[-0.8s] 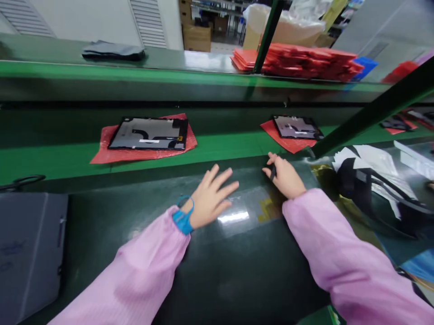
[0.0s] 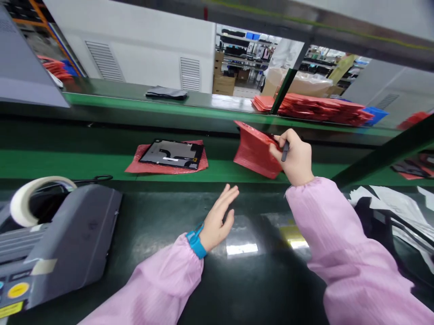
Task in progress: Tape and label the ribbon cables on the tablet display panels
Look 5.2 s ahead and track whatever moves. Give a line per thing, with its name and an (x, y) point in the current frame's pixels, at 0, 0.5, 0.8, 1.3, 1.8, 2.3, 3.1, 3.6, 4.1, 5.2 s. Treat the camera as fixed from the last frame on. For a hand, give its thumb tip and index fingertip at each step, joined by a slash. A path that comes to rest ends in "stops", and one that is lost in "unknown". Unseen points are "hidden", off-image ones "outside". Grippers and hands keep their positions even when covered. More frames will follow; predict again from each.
tablet display panel: (264, 144) (232, 178) (201, 210) (197, 231) (197, 228) (201, 232) (198, 202) (187, 162) stops
red bubble wrap bag: (258, 151) (216, 178) (176, 205) (190, 237) (196, 230) (200, 234) (198, 203) (183, 165) stops
black tweezers: (285, 150) (256, 186) (258, 201) (242, 228) (266, 220) (284, 211) (301, 225) (294, 226) (289, 229) (313, 228)
right hand: (273, 147)/(283, 150) (211, 187)/(247, 180) (237, 202)/(256, 195) (225, 229)/(242, 225) (252, 220)/(258, 213) (273, 201)/(267, 200) (287, 220)/(287, 214) (284, 223)/(282, 217) (275, 222)/(267, 218) (291, 213)/(300, 224)

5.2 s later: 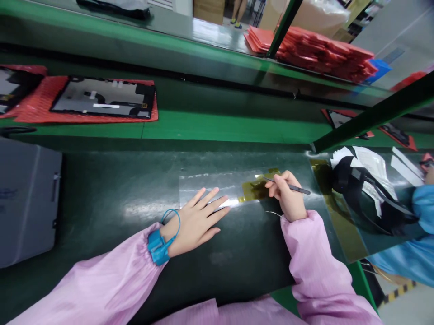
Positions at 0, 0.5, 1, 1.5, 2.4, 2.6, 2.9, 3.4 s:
black tweezers: (290, 187) (295, 188) (299, 188) (303, 189) (217, 178) (219, 188) (222, 192) (223, 189)
white tape strip: hidden hidden hidden (151, 195) (142, 196) (138, 194) (137, 198) (139, 201)
left hand: (215, 226)/(231, 210) outside/(105, 276) (44, 303)/(102, 275) (163, 203)/(171, 204) (155, 209)/(166, 205) (152, 213)/(164, 203) (146, 217)/(162, 205) (147, 213)/(161, 205)

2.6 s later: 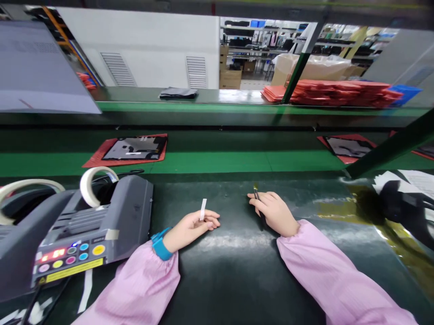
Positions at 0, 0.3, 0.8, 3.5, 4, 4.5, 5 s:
tablet display panel: (350, 146) (350, 146) (350, 146) (350, 146) (350, 146) (350, 146) (274, 140)
red bubble wrap bag: (348, 151) (348, 151) (348, 151) (348, 151) (348, 151) (348, 151) (277, 148)
black tweezers: (260, 209) (264, 212) (265, 209) hidden hidden (285, 182) (279, 156)
white tape strip: (203, 209) (202, 213) (202, 216) hidden (206, 222) (202, 214) (201, 199)

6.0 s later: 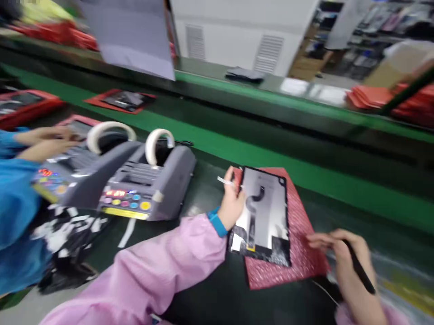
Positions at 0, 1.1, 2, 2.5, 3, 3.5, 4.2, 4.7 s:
black tweezers: (357, 265) (297, 278) (294, 275) (295, 278) (308, 298) (283, 212) (277, 176) (386, 277)
white tape strip: hidden (246, 238) (247, 248) (250, 250) (271, 300) (250, 203) (247, 201) (269, 200)
right hand: (334, 244)/(327, 239) (278, 265)/(287, 275) (274, 262)/(285, 272) (271, 265)/(285, 272) (263, 301)/(276, 324) (257, 211)/(283, 216) (247, 197)/(264, 191) (356, 255)/(374, 252)

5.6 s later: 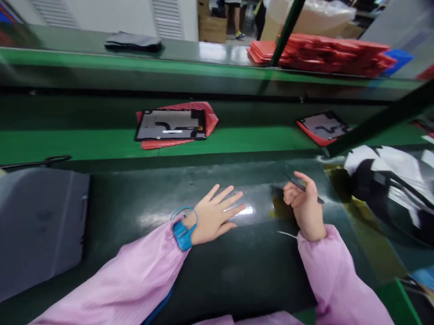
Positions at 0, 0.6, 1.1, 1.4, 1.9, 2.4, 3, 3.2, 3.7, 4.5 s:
tablet display panel: (324, 125) (324, 125) (324, 125) (324, 125) (299, 128) (275, 125) (195, 163) (203, 172) (207, 199) (207, 199)
red bubble wrap bag: (321, 132) (321, 132) (321, 132) (321, 132) (297, 137) (271, 130) (178, 169) (183, 184) (180, 193) (180, 193)
black tweezers: (303, 189) (331, 200) (330, 199) (334, 200) (319, 144) (284, 131) (234, 176) (266, 188) (244, 233) (229, 253)
white tape strip: hidden hidden hidden hidden hidden hidden outside outside outside (120, 300)
small yellow tape piece: hidden hidden (304, 189) (304, 187) (296, 147) (289, 114) (253, 155) (232, 179) (212, 235) (194, 244)
left hand: (236, 225)/(247, 207) (235, 221)/(247, 205) (237, 222)/(248, 205) (236, 221)/(247, 205) (235, 224)/(246, 208) (233, 209)/(243, 198) (193, 170)/(192, 161) (185, 183)/(184, 170) (145, 243)/(136, 211) (145, 282)/(161, 265)
right hand: (308, 184)/(295, 180) (318, 188)/(327, 199) (312, 188)/(319, 198) (324, 188)/(326, 198) (317, 151)/(308, 149) (278, 136)/(282, 140) (210, 179)/(226, 178) (265, 177)/(245, 179) (236, 221)/(236, 232) (217, 251)/(219, 248)

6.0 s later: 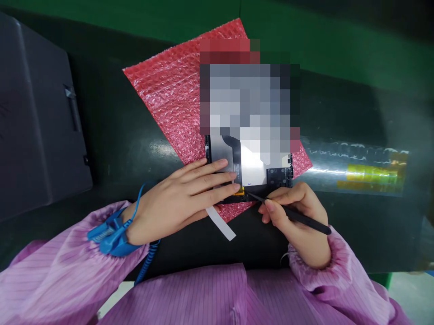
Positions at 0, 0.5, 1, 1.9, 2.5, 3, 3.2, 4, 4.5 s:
tablet display panel: (249, 137) (249, 137) (249, 137) (249, 137) (247, 142) outside outside hidden hidden
red bubble wrap bag: (214, 117) (214, 117) (214, 117) (214, 117) (217, 128) outside outside hidden hidden
black tweezers: (292, 214) (312, 208) (323, 265) (264, 125) (345, 109) (386, 189) (380, 184) outside (407, 195)
white tape strip: (221, 223) (235, 221) (274, 279) hidden (225, 156) outside hidden hidden hidden
left hand: (212, 204)/(244, 190) (222, 206)/(246, 190) (232, 251)/(251, 271) (198, 164)/(222, 155) (226, 220)/(248, 185) (261, 57)/(239, 5) (303, 47)/outside (300, 181)/(320, 165) (303, 182)/(321, 166)
right hand: (263, 206)/(279, 211) (294, 203)/(299, 199) (256, 290)/(270, 287) (218, 137)/(254, 128) (306, 96)/(333, 101) (352, 180)/(369, 178) (357, 172)/(364, 173) (417, 164)/(406, 175) (384, 174)/(376, 192)

